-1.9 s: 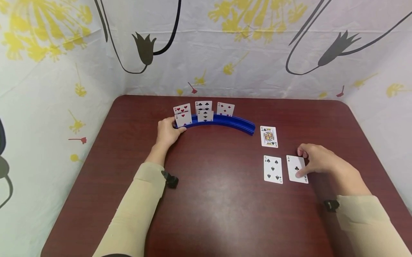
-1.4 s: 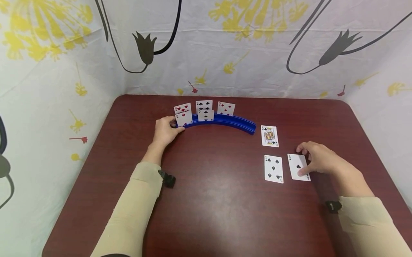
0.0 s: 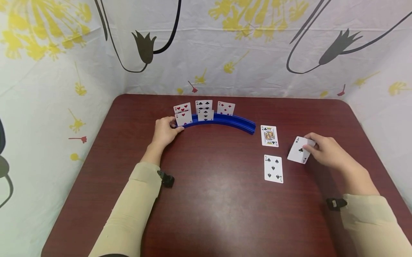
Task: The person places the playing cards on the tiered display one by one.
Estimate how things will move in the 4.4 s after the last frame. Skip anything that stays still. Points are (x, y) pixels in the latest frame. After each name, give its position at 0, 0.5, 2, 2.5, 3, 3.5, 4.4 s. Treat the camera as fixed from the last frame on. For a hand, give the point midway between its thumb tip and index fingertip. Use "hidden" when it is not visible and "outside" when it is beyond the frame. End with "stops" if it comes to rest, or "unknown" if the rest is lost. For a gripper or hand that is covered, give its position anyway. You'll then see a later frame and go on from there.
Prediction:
ace of clubs card: (301, 150) (294, 135) (257, 114) (249, 113) (241, 115) (235, 114) (227, 116)
right hand: (307, 144) (303, 131) (266, 110) (256, 109) (247, 110) (240, 109) (232, 111)

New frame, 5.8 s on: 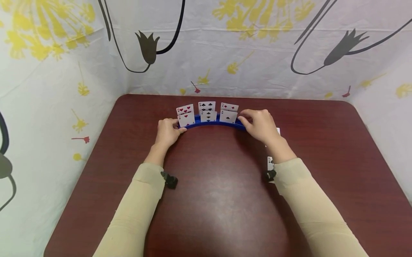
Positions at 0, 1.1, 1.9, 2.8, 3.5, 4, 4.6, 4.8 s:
king of clubs card: (277, 131) (277, 131) (277, 131) (277, 136) (277, 134) (276, 123) (271, 116) (269, 115)
right hand: (243, 116) (267, 118) (276, 132) (277, 133) (281, 125) (282, 117) (280, 110) (278, 108)

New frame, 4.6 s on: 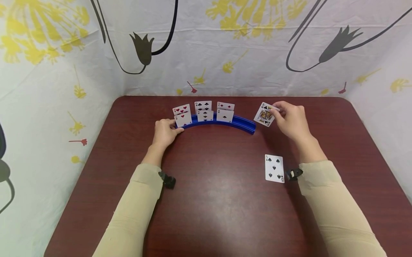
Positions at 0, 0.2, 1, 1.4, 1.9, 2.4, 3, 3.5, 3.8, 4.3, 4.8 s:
king of clubs card: (266, 115) (264, 114) (252, 112) (248, 113) stops
right hand: (276, 108) (274, 107) (260, 106) (255, 107) (255, 110) (257, 113) (266, 122) (270, 131) (273, 136) (276, 150) (275, 164)

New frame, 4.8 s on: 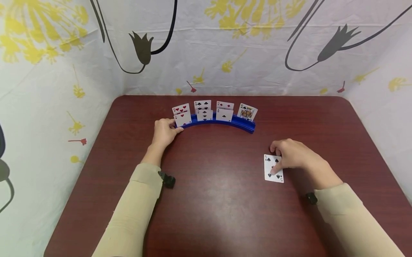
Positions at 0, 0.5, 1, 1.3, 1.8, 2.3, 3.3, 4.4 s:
five of spades card: (274, 168) (275, 166) (274, 151) (274, 142) (272, 135) (268, 131) (255, 120) (246, 120)
right hand: (275, 162) (278, 163) (278, 145) (279, 137) (281, 131) (276, 127) (266, 116) (255, 115)

